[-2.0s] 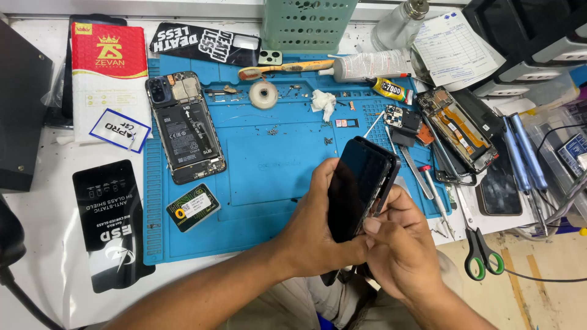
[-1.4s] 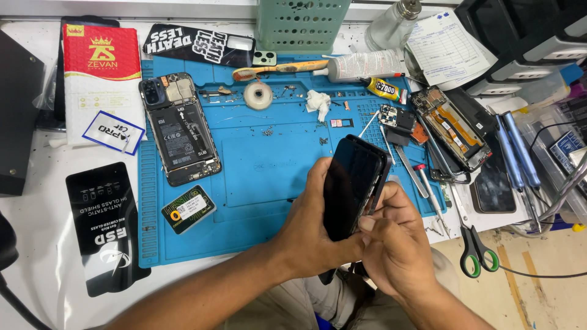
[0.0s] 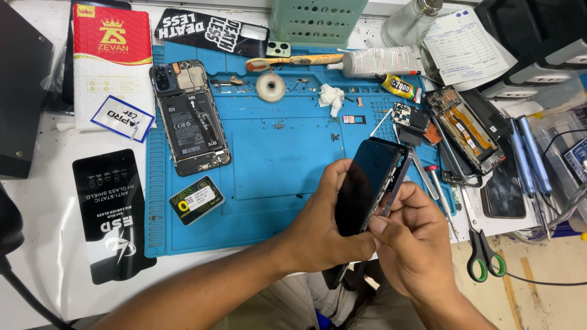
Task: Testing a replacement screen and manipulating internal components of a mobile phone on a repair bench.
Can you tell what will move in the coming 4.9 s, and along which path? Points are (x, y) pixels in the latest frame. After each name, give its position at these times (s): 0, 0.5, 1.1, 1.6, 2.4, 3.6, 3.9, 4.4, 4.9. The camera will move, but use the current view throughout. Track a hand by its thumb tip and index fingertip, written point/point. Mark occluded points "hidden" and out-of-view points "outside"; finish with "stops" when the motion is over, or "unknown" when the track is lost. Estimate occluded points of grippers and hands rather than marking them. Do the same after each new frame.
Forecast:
right hand: (376, 221)/(386, 205) (373, 220)/(388, 205) (381, 224)/(389, 208) (378, 224)/(386, 215) (378, 224)/(387, 211) (374, 224)/(383, 213) (376, 226)/(385, 215) (374, 228)/(389, 221) (375, 228)/(390, 220)

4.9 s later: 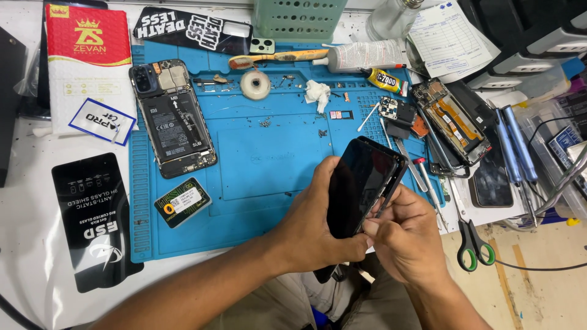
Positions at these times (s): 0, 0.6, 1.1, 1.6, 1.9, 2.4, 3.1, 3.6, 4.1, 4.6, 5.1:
black smartphone with plastic midframe: (359, 198) (357, 195) (356, 195) (354, 196) (347, 197) (351, 198) (343, 194) (336, 193) (326, 176) (321, 179) (310, 179)
left hand: (367, 239)/(352, 169) (364, 235)/(350, 166) (365, 236)/(345, 164) (369, 231)/(352, 174) (361, 222)/(350, 169) (362, 221)/(352, 172) (356, 208)/(346, 168) (344, 207)/(321, 159) (332, 189)/(325, 155) (323, 181)/(321, 150) (271, 138)/(324, 139)
right hand: (365, 222)/(379, 213) (364, 219)/(375, 206) (362, 217)/(376, 207) (362, 215)/(377, 205) (372, 215)/(368, 194) (381, 213)/(371, 191) (375, 223)/(378, 192) (358, 255)/(360, 206) (355, 250)/(337, 200) (341, 249)/(332, 199) (300, 246)/(331, 188)

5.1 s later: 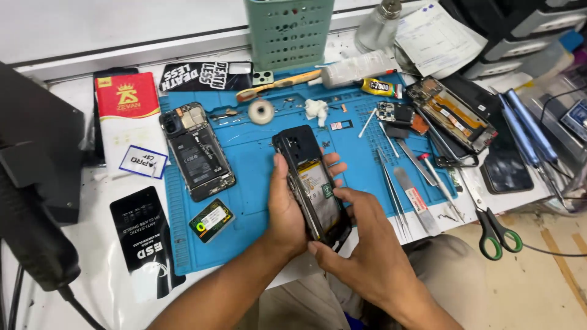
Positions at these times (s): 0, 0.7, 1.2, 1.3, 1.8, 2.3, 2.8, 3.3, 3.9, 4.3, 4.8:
black smartphone with plastic midframe: (314, 188) (314, 188) (317, 192) (318, 192) (321, 193) (311, 184) (304, 177) (304, 174) (313, 179) stops
left hand: (275, 158)/(322, 151) (268, 161)/(321, 153) (286, 161)/(322, 156) (293, 162)/(326, 163) (304, 168)/(328, 165) (294, 158)/(316, 161) (278, 157)/(313, 153) (276, 156)/(320, 148) (267, 152)/(333, 146) (272, 149)/(335, 150) (270, 152)/(332, 154)
right hand: (313, 248)/(333, 194) (316, 247)/(338, 195) (314, 251)/(342, 196) (314, 251)/(343, 195) (317, 253)/(347, 197) (327, 249)/(342, 196) (333, 242)/(321, 237) (331, 237)/(317, 240) (317, 253)/(297, 252) (347, 244)/(331, 225) (318, 250)/(323, 225)

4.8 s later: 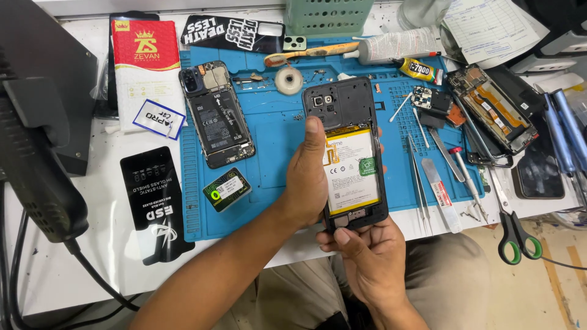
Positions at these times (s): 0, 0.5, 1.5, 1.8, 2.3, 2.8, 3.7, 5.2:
black smartphone with plastic midframe: (346, 155) (343, 153) (343, 153) (345, 154) (349, 158) (361, 175) (371, 203) (368, 195)
left hand: (310, 120)/(374, 132) (308, 120)/(367, 144) (304, 117)/(372, 129) (301, 116)/(377, 131) (310, 116)/(381, 130) (341, 129)/(394, 161) (372, 165)/(393, 208) (357, 139)/(377, 182)
right hand: (339, 232)/(345, 207) (340, 228)/(341, 211) (363, 219)/(352, 197) (381, 222)/(366, 208) (391, 217)/(361, 213) (400, 213)/(380, 230) (390, 130)/(381, 139) (411, 163)/(405, 193)

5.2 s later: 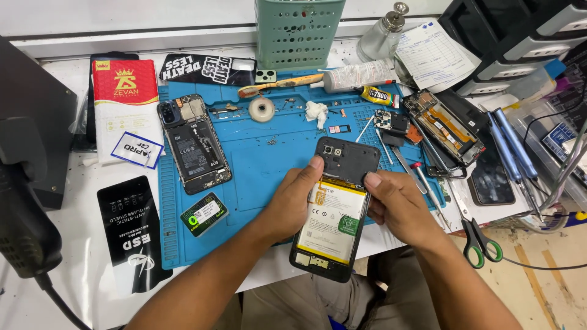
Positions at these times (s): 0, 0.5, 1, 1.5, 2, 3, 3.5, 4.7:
black smartphone with plastic midframe: (335, 209) (327, 196) (321, 186) (317, 182) (319, 177) (355, 169) (357, 173) (385, 163)
left hand: (319, 159)/(339, 197) (305, 144)/(330, 176) (294, 141)/(322, 166) (284, 143)/(317, 167) (297, 140)/(324, 170) (328, 172)/(345, 180) (340, 200)/(360, 178) (356, 221)/(380, 200)
right hand: (372, 178)/(370, 206) (360, 198)/(362, 221) (352, 213)/(355, 236) (351, 220)/(325, 227) (343, 192)/(325, 188) (377, 187)/(364, 174) (376, 182)/(370, 174) (401, 179)/(392, 168)

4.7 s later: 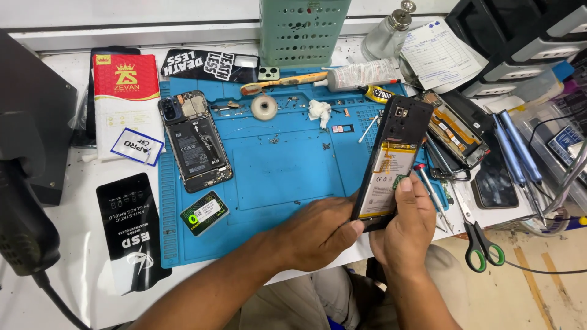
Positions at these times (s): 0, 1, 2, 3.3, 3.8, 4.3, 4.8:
black smartphone with plastic midframe: (391, 165) (346, 218) (337, 207) (341, 215) (342, 217) (345, 218) (347, 222)
left hand: (361, 224)/(385, 203) (341, 187)/(336, 149) (319, 162)/(332, 145) (313, 165)/(331, 142) (313, 168)/(335, 145) (317, 172)/(338, 144) (319, 174)/(340, 145)
right hand: (406, 181)/(397, 170) (348, 212)/(324, 230) (370, 199)/(314, 204) (378, 211)/(319, 200) (374, 219)/(318, 211) (375, 217)/(320, 212) (377, 220)/(322, 213)

